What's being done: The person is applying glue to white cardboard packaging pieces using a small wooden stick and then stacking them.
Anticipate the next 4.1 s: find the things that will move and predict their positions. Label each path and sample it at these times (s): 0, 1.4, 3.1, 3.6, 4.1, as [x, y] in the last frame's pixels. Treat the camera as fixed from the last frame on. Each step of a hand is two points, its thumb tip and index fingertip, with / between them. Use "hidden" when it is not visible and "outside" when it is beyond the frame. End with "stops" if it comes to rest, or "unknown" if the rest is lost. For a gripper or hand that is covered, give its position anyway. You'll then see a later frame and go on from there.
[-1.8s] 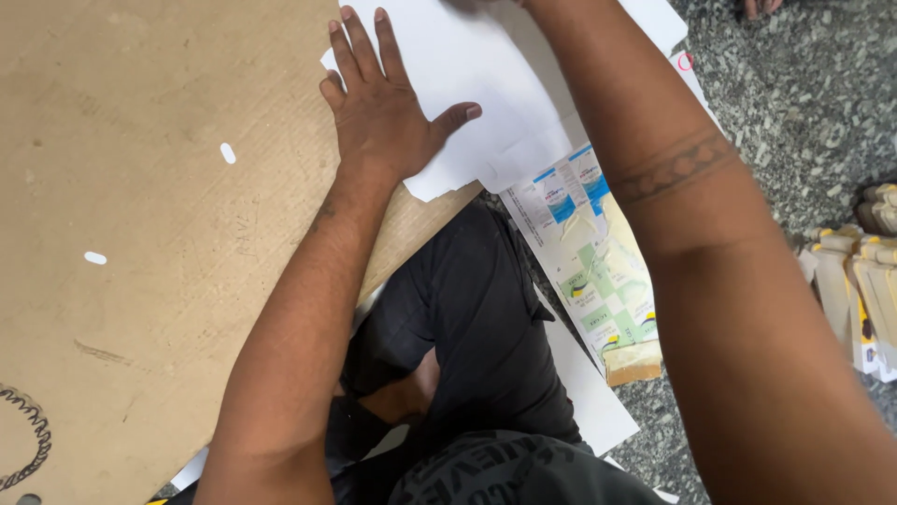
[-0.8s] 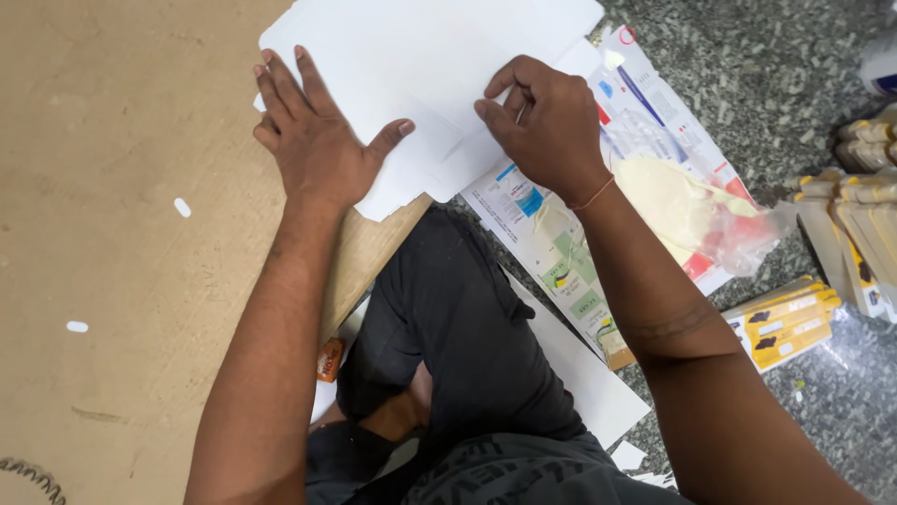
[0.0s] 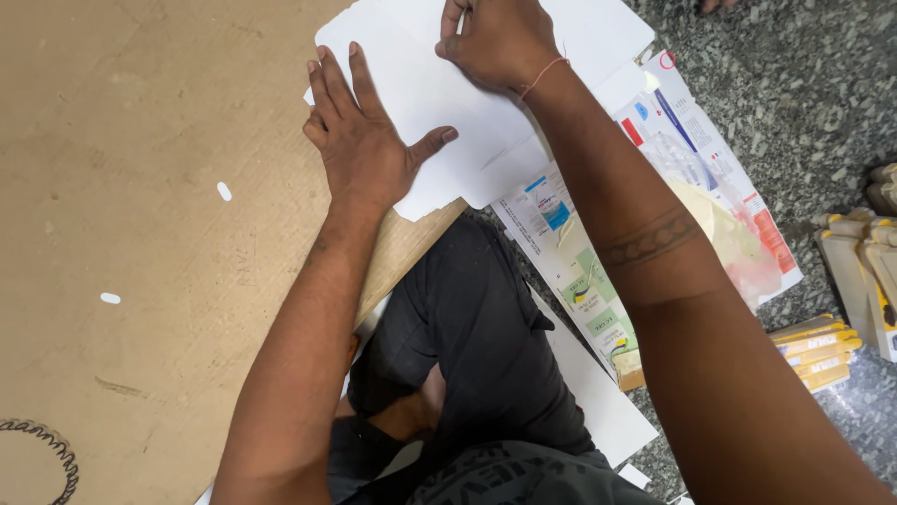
left hand: [456, 137]/[346, 52] [449, 134]/[347, 48] [438, 141]/[356, 35] [441, 140]/[357, 41] [448, 142]/[363, 36]
right hand: [439, 51]/[455, 46] [436, 66]/[457, 74] unknown

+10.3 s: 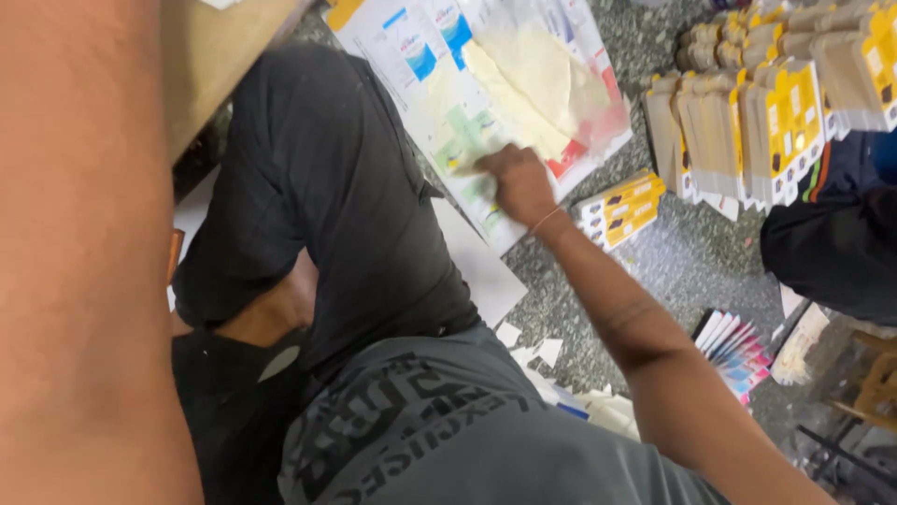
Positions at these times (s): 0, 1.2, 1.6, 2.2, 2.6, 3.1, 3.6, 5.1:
flat wooden glue spreader: [474, 167] [617, 43] outside outside outside outside outside outside
right hand: [500, 174]/[483, 161] [628, 54]/[615, 17] outside outside outside outside outside outside

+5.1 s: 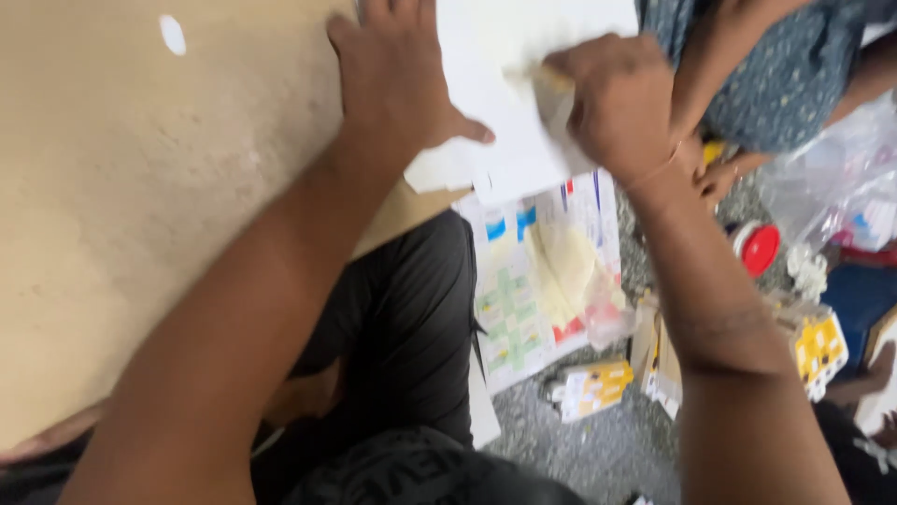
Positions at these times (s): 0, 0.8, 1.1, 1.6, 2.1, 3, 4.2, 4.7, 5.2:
flat wooden glue spreader: [544, 76] [524, 103] [516, 113] [514, 132] [530, 124] [527, 0] hidden [546, 125] [544, 103]

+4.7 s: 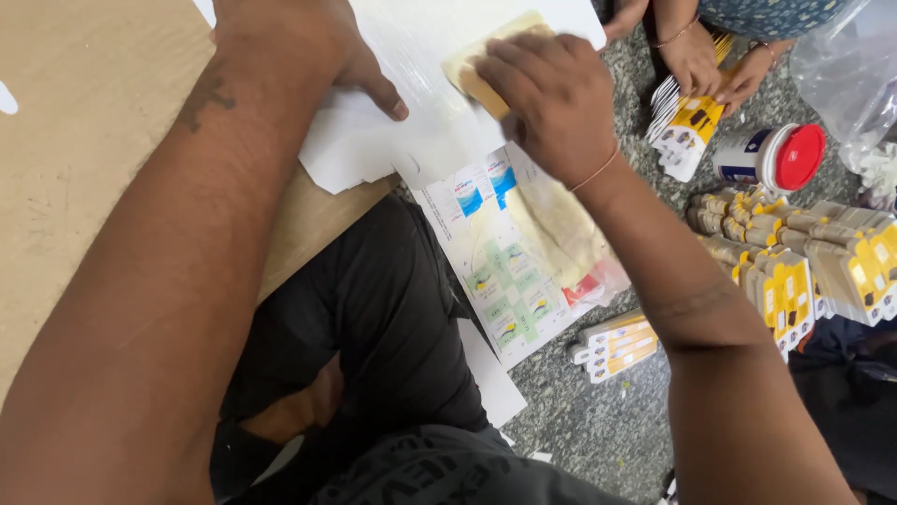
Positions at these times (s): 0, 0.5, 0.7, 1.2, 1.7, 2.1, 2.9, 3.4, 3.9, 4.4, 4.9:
flat wooden glue spreader: [488, 73] [481, 46] [488, 124] [515, 62] outside outside [402, 24] [535, 9] [489, 56] [652, 118] [597, 252]
stack of white cardboard packaging blanks: [421, 63] [421, 63] [421, 63] [421, 63] [421, 63] [421, 63] [421, 63] [421, 63] [421, 63] [406, 49] [432, 9]
left hand: [396, 117]/[322, 46] [392, 124]/[325, 50] [392, 119]/[322, 43] [385, 113]/[312, 23] [405, 140]/[290, 9] [413, 136]/[297, 47] [405, 134]/[302, 47] [390, 121]/[306, 51] [383, 119]/[312, 36] [374, 116]/outside [349, 77]/outside
right hand: [531, 95]/[500, 69] [515, 58]/[485, 38] [490, 110]/[486, 103] [572, 75]/[520, 56] outside outside [438, 45]/[411, 38] [568, 18]/[531, 14] [514, 102]/[479, 89] [650, 150]/[659, 135] [609, 261]/[607, 273]

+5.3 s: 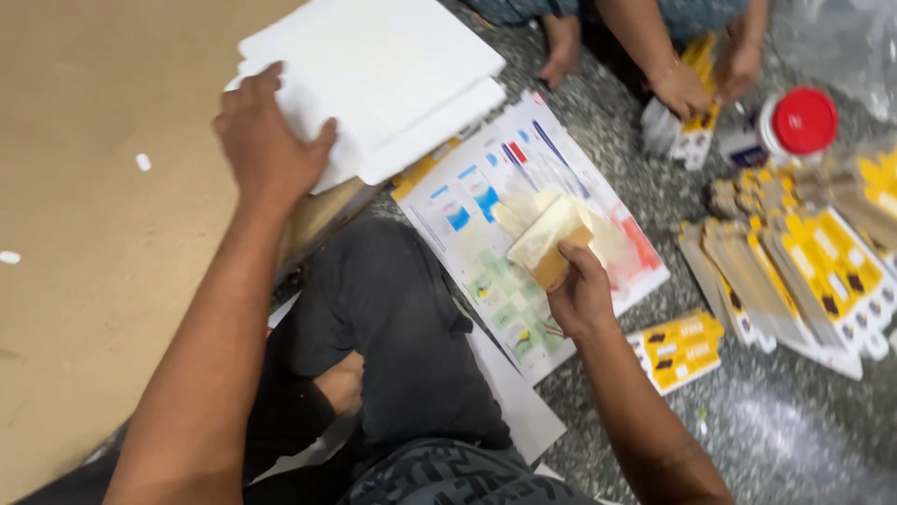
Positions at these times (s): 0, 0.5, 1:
flat wooden glue spreader: [549, 243] [482, 148] [397, 19]
stack of white cardboard packaging blanks: [367, 81] [308, 116] [304, 115]
left hand: [327, 122]/[271, 62] [367, 110]/[274, 41] [368, 110]/[269, 28]
right hand: [565, 243]/[556, 228] [494, 145]/[490, 117] [417, 23]/[402, 6]

